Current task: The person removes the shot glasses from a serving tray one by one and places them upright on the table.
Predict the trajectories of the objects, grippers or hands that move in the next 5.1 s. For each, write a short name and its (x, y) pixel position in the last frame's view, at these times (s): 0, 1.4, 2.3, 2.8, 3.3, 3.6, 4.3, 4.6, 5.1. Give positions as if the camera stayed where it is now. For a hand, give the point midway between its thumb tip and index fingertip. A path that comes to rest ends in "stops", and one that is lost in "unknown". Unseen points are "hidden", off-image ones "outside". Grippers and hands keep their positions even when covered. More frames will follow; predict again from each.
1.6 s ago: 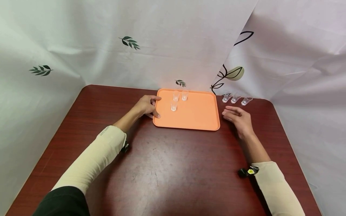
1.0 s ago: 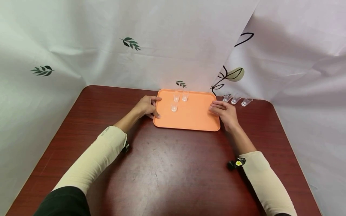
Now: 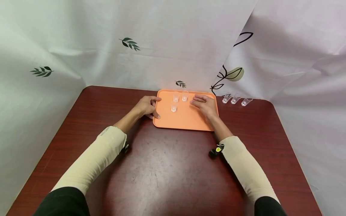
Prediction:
clear shot glass: (185, 97) (186, 100) (195, 106) (205, 108) (215, 107) (221, 105) (227, 106) stops
right hand: (191, 98) (183, 97) (193, 104) (203, 105) (214, 104) (220, 103) (226, 104) (227, 103) (231, 107)

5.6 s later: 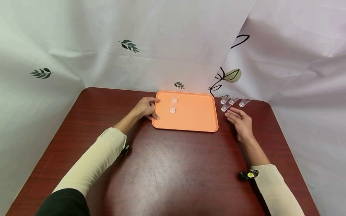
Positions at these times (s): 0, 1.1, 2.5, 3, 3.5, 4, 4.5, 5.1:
clear shot glass: (173, 108) (173, 108) (173, 109) (177, 111) (189, 113) (208, 115) (228, 113) (234, 109)
right hand: (227, 110) (192, 109) (170, 107) (172, 109) (187, 111) (208, 112) (229, 111) (235, 108)

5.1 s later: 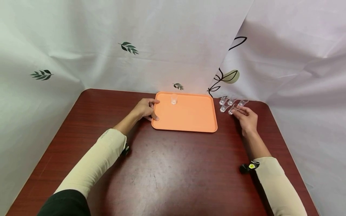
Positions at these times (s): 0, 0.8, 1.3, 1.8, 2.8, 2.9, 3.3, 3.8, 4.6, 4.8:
right hand: (234, 109) (235, 108) (232, 113) (218, 111) (187, 104) (184, 104) (176, 101) (171, 99) (170, 100) (170, 102)

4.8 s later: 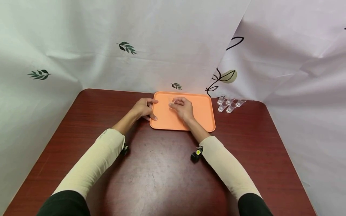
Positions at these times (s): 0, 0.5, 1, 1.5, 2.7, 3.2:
clear shot glass: (172, 104) (181, 109) (198, 115) (219, 114) (241, 111) (240, 110)
right hand: (169, 102) (178, 105) (197, 111) (219, 111) (243, 109) (241, 108)

